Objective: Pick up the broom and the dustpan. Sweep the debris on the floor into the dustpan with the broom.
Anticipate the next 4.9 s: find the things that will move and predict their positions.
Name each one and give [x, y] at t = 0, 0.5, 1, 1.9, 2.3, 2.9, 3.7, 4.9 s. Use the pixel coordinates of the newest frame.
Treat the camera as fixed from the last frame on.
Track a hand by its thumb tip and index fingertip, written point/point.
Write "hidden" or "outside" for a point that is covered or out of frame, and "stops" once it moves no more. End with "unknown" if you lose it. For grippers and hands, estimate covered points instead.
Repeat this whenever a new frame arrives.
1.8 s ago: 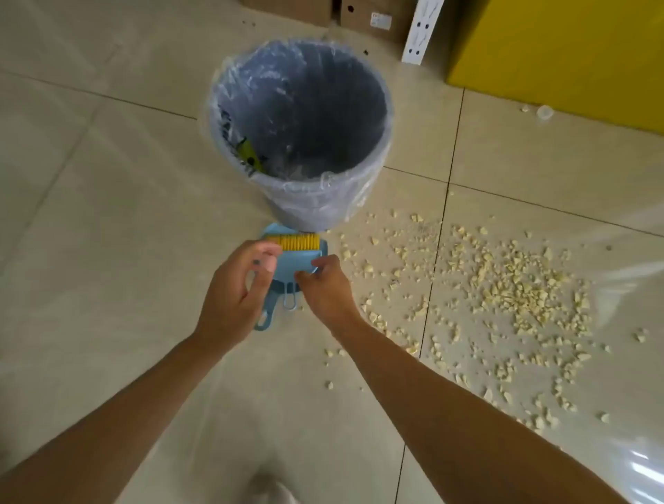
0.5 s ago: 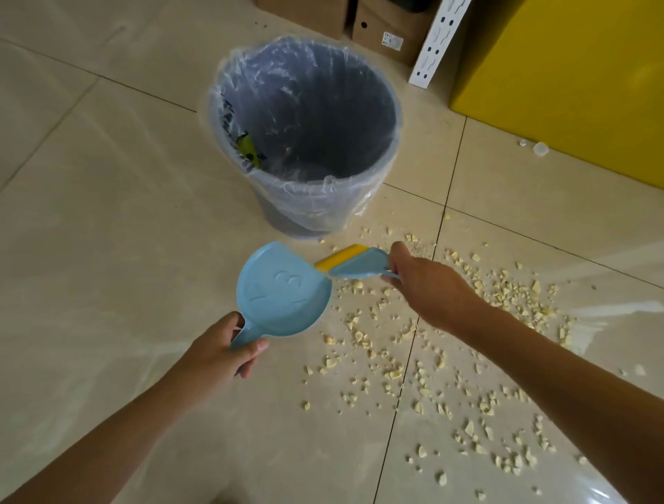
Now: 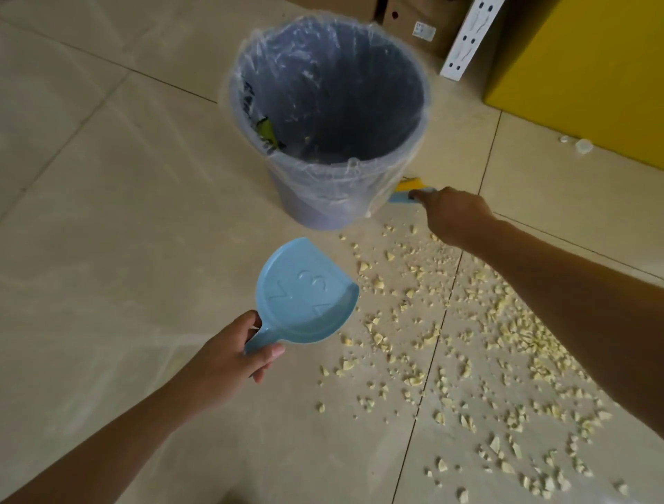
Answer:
light blue dustpan: [304, 293] [304, 282] [356, 288] [362, 324] [341, 324] [319, 328] [295, 339] [339, 366]
small blue hand broom with yellow bristles: [411, 191] [452, 270] [458, 252] [486, 314] [451, 242] [448, 327] [378, 349] [523, 374]
pale yellow debris bits: [477, 348] [489, 348] [489, 367] [509, 363] [490, 361] [499, 379] [522, 352] [540, 343]
left hand: [282, 344]/[281, 335] [290, 335]/[284, 336] [330, 335]/[322, 339] [334, 375]/[331, 370] [312, 379]/[307, 369] [286, 385]/[277, 387] [243, 393]/[248, 380] [283, 413]/[284, 403]
right hand: [429, 202]/[413, 189] [499, 288]/[460, 262] [483, 271]/[465, 252] [500, 336]/[483, 314] [478, 267]/[458, 241] [494, 344]/[448, 321] [431, 375]/[390, 349] [610, 405]/[539, 376]

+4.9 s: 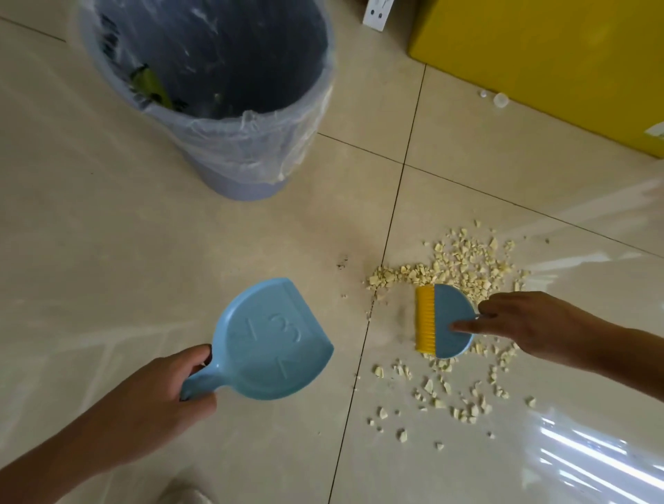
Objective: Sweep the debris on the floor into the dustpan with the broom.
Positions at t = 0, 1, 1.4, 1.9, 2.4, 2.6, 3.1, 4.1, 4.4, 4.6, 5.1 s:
light blue dustpan: [270, 340] [268, 340] [238, 365] [301, 373] [317, 350] [309, 381] [306, 363] [307, 370] [334, 375] [318, 373] [336, 382]
small blue hand broom with yellow bristles: [444, 321] [370, 448] [217, 495] [390, 405] [419, 442] [427, 433] [413, 340] [393, 297] [444, 294] [410, 312] [425, 287]
pale yellow debris bits: [462, 291] [464, 303] [464, 303] [509, 311] [476, 302] [465, 299] [474, 296] [466, 321] [473, 318] [474, 326] [469, 317]
left hand: [208, 397]/[210, 386] [204, 406]/[216, 387] [163, 431]/[166, 419] [240, 420]/[234, 405] [260, 392]/[247, 382] [248, 428]/[238, 412] [260, 419]/[245, 410] [254, 433]/[257, 409] [276, 434]/[263, 413] [263, 426]/[260, 408] [279, 445]/[294, 409]
right hand: [517, 337]/[460, 321] [419, 456]/[390, 451] [265, 475]/[240, 482] [447, 414]/[415, 412] [466, 448]/[440, 448] [468, 432]/[449, 436] [449, 355]/[433, 346] [417, 286]/[427, 303] [467, 285]/[482, 306] [432, 301]/[450, 322] [447, 278]/[463, 294]

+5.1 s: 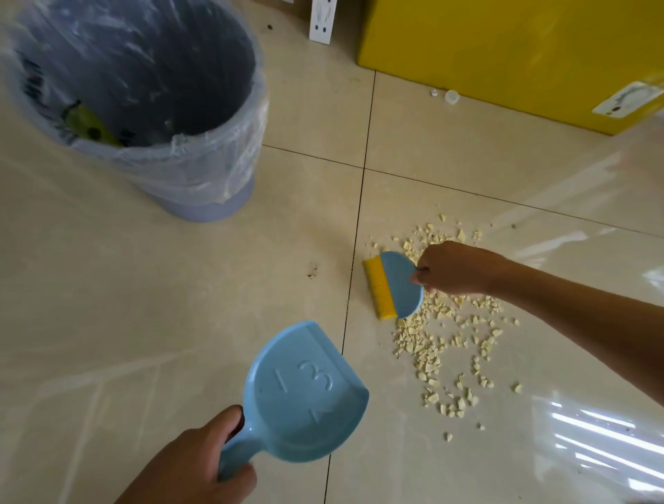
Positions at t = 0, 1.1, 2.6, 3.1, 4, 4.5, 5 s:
light blue dustpan: [303, 393] [300, 379] [394, 282] [348, 344] [387, 337] [392, 327] [403, 334]
small blue hand broom with yellow bristles: [393, 286] [390, 275] [442, 221] [458, 259] [468, 310] [570, 304] [471, 302]
pale yellow debris bits: [439, 310] [439, 307] [445, 309] [439, 321] [445, 335] [443, 329] [459, 336]
left hand: [247, 465]/[261, 426] [240, 451]/[238, 426] [348, 315]/[333, 309] [293, 381]/[278, 359] [332, 368]/[320, 354] [339, 359]/[324, 340] [350, 362]/[335, 345]
right hand: [412, 274]/[430, 288] [414, 273]/[426, 290] [449, 240]/[451, 236] [484, 286]/[480, 268] [496, 343]/[487, 330] [590, 315]/[584, 313] [488, 323]/[486, 322]

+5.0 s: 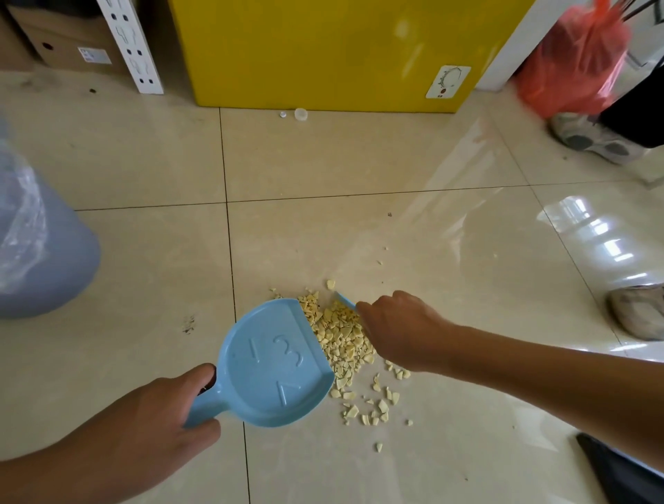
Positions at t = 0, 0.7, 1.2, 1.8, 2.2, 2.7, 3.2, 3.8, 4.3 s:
light blue dustpan: [272, 364] [258, 366] [220, 368] [203, 387] [207, 381] [244, 385] [255, 388] stops
small blue hand broom with yellow bristles: [348, 302] [341, 306] [321, 255] [312, 318] [444, 323] [390, 339] [416, 381] [461, 419] [377, 412]
pale yellow debris bits: [344, 341] [331, 344] [329, 351] [322, 368] [332, 362] stops
left hand: [207, 419]/[194, 405] [188, 418]/[182, 404] [145, 429]/[133, 413] [121, 450]/[115, 435] [123, 441]/[127, 415] [175, 434]/[191, 386] [174, 436]/[173, 414] [178, 439]/[170, 428] [181, 436]/[173, 424]
right hand: [365, 318]/[368, 316] [354, 326]/[355, 322] [339, 265]/[338, 256] [354, 345]/[325, 323] [466, 343]/[464, 341] [405, 343]/[412, 355] [430, 366]/[426, 371] [485, 411]/[470, 406] [408, 419]/[393, 409]

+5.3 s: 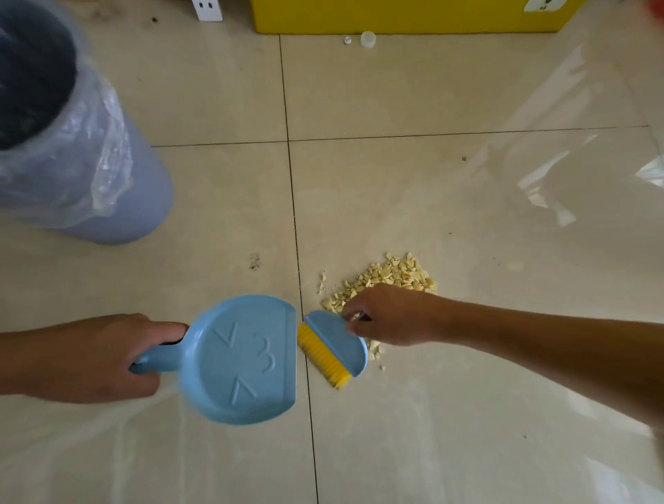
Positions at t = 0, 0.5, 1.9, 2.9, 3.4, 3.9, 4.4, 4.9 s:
light blue dustpan: [236, 360] [234, 385] [325, 296] [315, 308] [330, 336] [307, 334] [304, 339] [305, 346]
small blue hand broom with yellow bristles: [333, 348] [377, 276] [448, 262] [456, 277] [377, 320] [418, 323] [383, 329] [360, 338]
pale yellow debris bits: [382, 287] [398, 306] [404, 270] [320, 304] [334, 334] [308, 333] [307, 339] [308, 345]
left hand: [144, 374]/[179, 367] [141, 398]/[180, 391] [291, 316]/[273, 316] [277, 321]/[260, 321] [293, 342]/[279, 343] [266, 344]/[248, 345] [263, 349]/[241, 351] [269, 355]/[249, 356]
right hand: [349, 320]/[343, 322] [399, 252]/[398, 263] [468, 246]/[474, 268] [478, 259]/[477, 270] [392, 312]/[397, 323] [440, 312]/[438, 322] [406, 313]/[405, 329] [379, 323]/[380, 336]

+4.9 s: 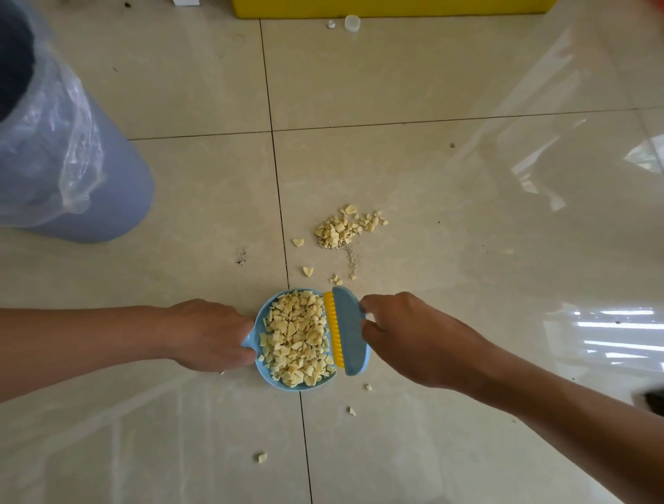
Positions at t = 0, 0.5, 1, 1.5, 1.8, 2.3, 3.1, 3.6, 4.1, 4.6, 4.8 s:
light blue dustpan: [294, 340] [241, 366] [203, 373] [186, 358] [186, 377] [168, 389] [142, 390] [302, 299] [286, 307] [299, 306] [290, 314]
small blue hand broom with yellow bristles: [348, 330] [267, 491] [356, 385] [355, 290] [330, 387] [326, 302] [322, 290] [363, 267] [389, 250] [386, 270] [389, 261]
pale yellow debris bits: [297, 339] [248, 364] [212, 370] [197, 356] [196, 375] [180, 386] [151, 386] [308, 298] [294, 306] [308, 305] [297, 313]
left hand: [257, 351]/[237, 352] [181, 381]/[175, 367] [140, 392]/[139, 378] [106, 388]/[125, 371] [103, 402]/[134, 377] [73, 418]/[108, 395] [55, 418]/[79, 396] [238, 306]/[223, 296] [228, 319]/[210, 307] [232, 320]/[211, 306] [226, 324]/[203, 309]
right hand: [366, 315]/[368, 328] [293, 466]/[285, 464] [358, 347]/[353, 345] [366, 261]/[363, 264] [331, 355]/[333, 352] [338, 271]/[340, 277] [340, 263]/[342, 272] [380, 238]/[386, 252] [420, 217]/[420, 232] [415, 235]/[415, 250] [420, 228]/[421, 244]

